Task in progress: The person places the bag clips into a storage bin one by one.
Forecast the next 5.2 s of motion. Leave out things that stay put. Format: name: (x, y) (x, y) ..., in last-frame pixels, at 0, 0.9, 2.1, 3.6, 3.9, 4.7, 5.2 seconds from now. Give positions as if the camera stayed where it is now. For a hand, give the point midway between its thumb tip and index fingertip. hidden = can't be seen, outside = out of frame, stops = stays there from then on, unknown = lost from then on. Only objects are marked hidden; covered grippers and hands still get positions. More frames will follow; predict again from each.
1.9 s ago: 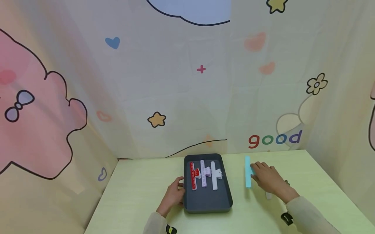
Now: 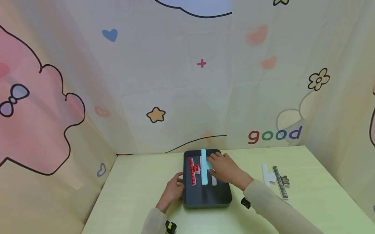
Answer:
turquoise bag clip: (204, 167) (195, 179) (191, 189) stops
right hand: (209, 163) (199, 173) (195, 182) (216, 165) (224, 162) (253, 163) (264, 171)

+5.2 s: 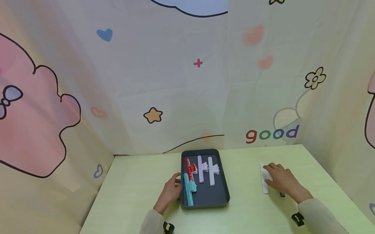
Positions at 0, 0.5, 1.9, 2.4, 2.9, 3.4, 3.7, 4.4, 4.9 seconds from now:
white bag clip: (264, 177) (264, 178) (262, 176) (255, 172) (249, 169) (240, 166) (234, 167) (215, 170) (207, 181)
right hand: (261, 170) (264, 173) (261, 171) (255, 167) (250, 166) (241, 163) (236, 163) (219, 166) (210, 174)

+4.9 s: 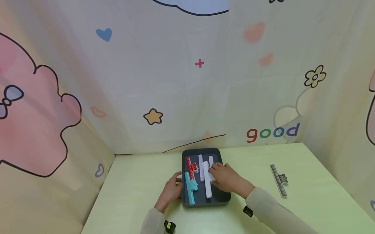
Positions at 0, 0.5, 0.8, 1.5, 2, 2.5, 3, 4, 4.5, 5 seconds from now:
white bag clip: (207, 179) (204, 184) (203, 186) (201, 187) stops
right hand: (211, 173) (207, 176) (206, 177) (204, 179) (206, 176) (211, 171) (226, 164) (262, 164) (274, 169) (278, 175)

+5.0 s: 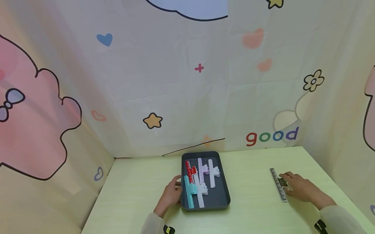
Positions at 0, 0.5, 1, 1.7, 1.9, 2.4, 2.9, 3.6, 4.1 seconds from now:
black piano-key patterned bag clip: (278, 185) (278, 184) (278, 184) (272, 179) (268, 178) (258, 174) (248, 172) (235, 171) (224, 174)
right hand: (277, 178) (276, 178) (276, 179) (270, 173) (267, 172) (259, 168) (249, 167) (237, 166) (227, 168)

